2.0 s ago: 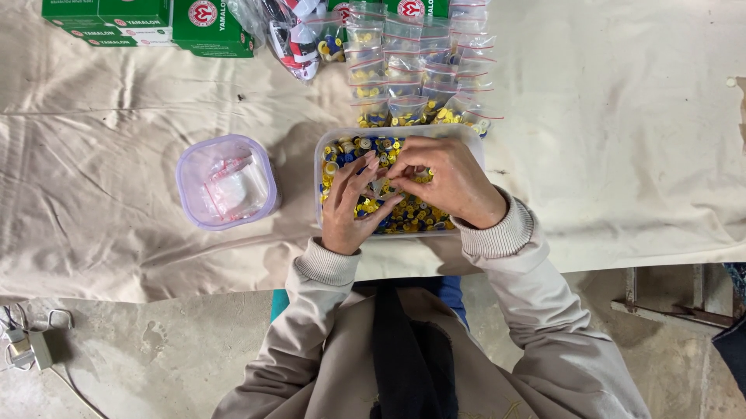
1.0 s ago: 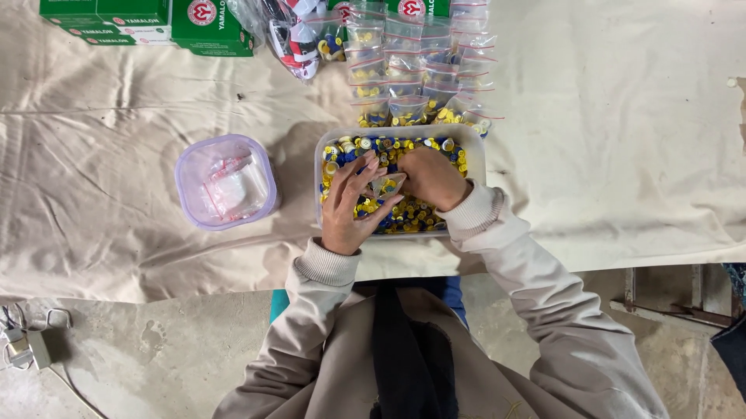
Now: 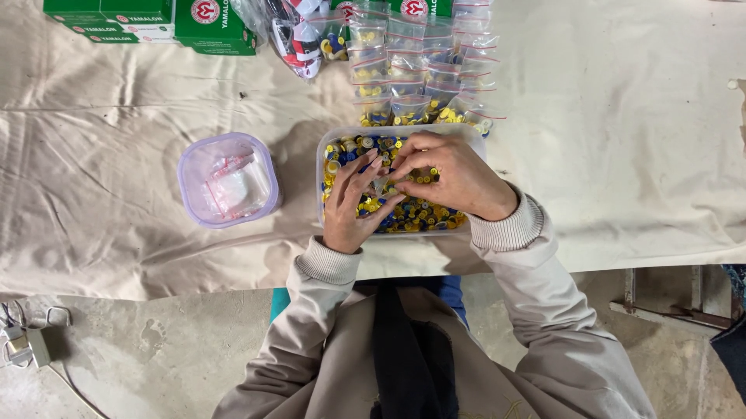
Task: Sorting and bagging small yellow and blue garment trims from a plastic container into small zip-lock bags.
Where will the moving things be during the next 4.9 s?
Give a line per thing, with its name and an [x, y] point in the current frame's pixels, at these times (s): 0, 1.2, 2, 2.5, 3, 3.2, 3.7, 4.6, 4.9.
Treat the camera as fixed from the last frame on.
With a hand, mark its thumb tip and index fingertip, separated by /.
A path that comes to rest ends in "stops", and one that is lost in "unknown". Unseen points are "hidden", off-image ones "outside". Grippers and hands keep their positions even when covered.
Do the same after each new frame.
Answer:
small zip-lock bag filled with yellow and blue buttons: [384, 185] [400, 147] [320, 52] [335, 55] [332, 56] [326, 53] stops
left hand: [401, 191]/[381, 158] [434, 137]/[457, 128] [317, 41]/[318, 36] [335, 41]/[339, 37] [333, 54]/[331, 35] [300, 37]/[294, 4] [226, 199]/[203, 182] [386, 247]/[368, 186] [399, 219]/[388, 194]
right hand: [397, 185]/[392, 178] [411, 104]/[414, 103] [506, 144]/[508, 135] [506, 182]/[508, 178] [498, 186]/[499, 181] [504, 188]/[504, 185] [502, 193]/[502, 187] [391, 206]/[412, 159] [405, 192]/[435, 164]

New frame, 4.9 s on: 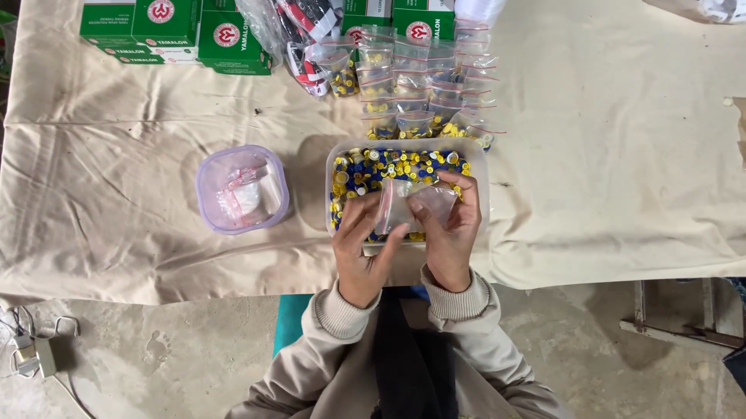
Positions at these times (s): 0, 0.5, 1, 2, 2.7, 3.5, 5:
small clear zip-lock bag: [414, 206] [404, 218] [401, 217] [418, 210] [323, 194] [362, 193] [394, 193]
left hand: [406, 225]/[396, 201] [398, 218]/[392, 227] [398, 211]/[396, 209] [426, 218]/[423, 196] [355, 202]/[319, 163] [389, 206]/[363, 165] [411, 201]/[397, 168]
right hand: [411, 201]/[440, 174] [402, 223]/[429, 208] [405, 221]/[407, 214] [420, 220]/[423, 210] [412, 176]/[405, 164] [404, 177]/[405, 167] [411, 196]/[410, 183]

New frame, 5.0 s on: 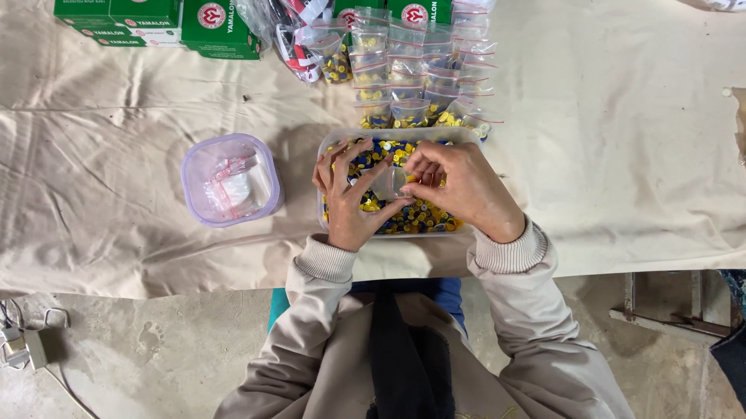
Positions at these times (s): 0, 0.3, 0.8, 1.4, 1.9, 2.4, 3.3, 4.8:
small clear zip-lock bag: [389, 183] [389, 182] [364, 166] [369, 144] [388, 166] [386, 165] [377, 161] [385, 165]
left hand: [407, 192]/[393, 157] [411, 195]/[393, 157] [387, 187]/[364, 145] [389, 160]/[364, 119] [407, 182]/[385, 141] [401, 177]/[381, 145] [395, 171]/[369, 135] [402, 179]/[380, 143]
right hand: [408, 186]/[406, 173] [402, 176]/[397, 175] [406, 158]/[406, 150] [396, 185]/[397, 183] [410, 165]/[408, 156] [398, 159]/[390, 153] [391, 197]/[397, 194] [403, 162]/[403, 154]

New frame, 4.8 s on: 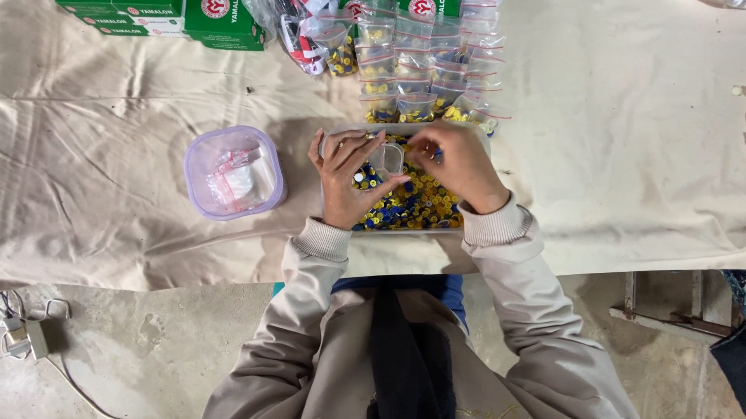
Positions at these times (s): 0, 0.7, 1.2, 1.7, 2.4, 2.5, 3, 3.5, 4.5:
right hand: [406, 156]/[407, 148] [404, 189]/[411, 183] [406, 165]/[402, 150] [413, 140]/[414, 126] [409, 189]/[416, 188] [410, 190]/[415, 186] [427, 149]/[430, 135] [405, 160]/[408, 145] [402, 154]/[403, 144]

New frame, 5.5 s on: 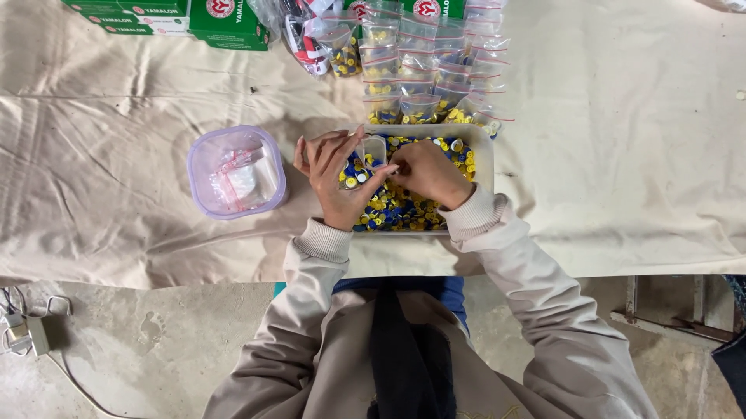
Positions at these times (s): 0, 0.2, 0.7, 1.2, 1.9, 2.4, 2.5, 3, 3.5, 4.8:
small clear zip-lock bag: [372, 152] [378, 153] [397, 162] [396, 162] [392, 160] [379, 154] [381, 153] [385, 158] [395, 162] [391, 158]
left hand: [397, 163]/[365, 127] [399, 166]/[373, 133] [409, 174]/[391, 140] [409, 174]/[392, 141] [409, 169]/[388, 136] [401, 164]/[372, 129] [403, 164]/[373, 129] [407, 170]/[382, 133] [410, 173]/[391, 142] [410, 173]/[387, 135]
right hand: [392, 174]/[393, 174] [405, 162]/[404, 149] [412, 159]/[410, 139] [400, 147]/[401, 137] [418, 130]/[411, 119] [403, 167]/[406, 158] [399, 166]/[403, 159] [414, 143]/[410, 143] [406, 157]/[401, 142] [396, 221]/[395, 217]

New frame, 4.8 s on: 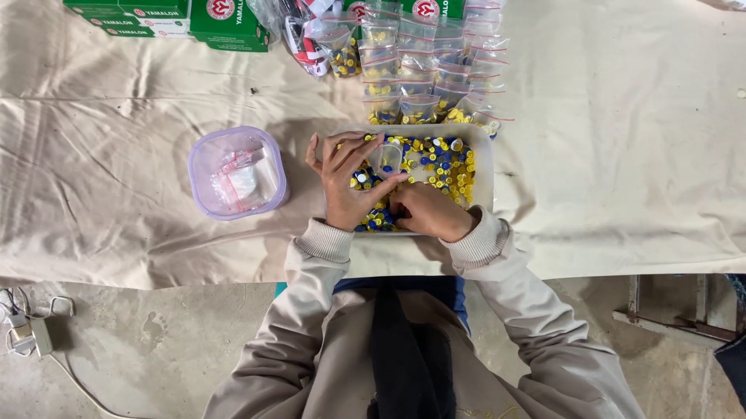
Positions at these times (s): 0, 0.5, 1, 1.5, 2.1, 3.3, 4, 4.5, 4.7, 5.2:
right hand: [396, 220]/[395, 216] [420, 181]/[417, 175] [405, 154]/[406, 143] [400, 156]/[401, 143] [395, 156]/[399, 144] [400, 160]/[398, 151] [399, 142]/[397, 140] [398, 151]/[400, 145] [430, 134]/[427, 121] [392, 216]/[396, 199]

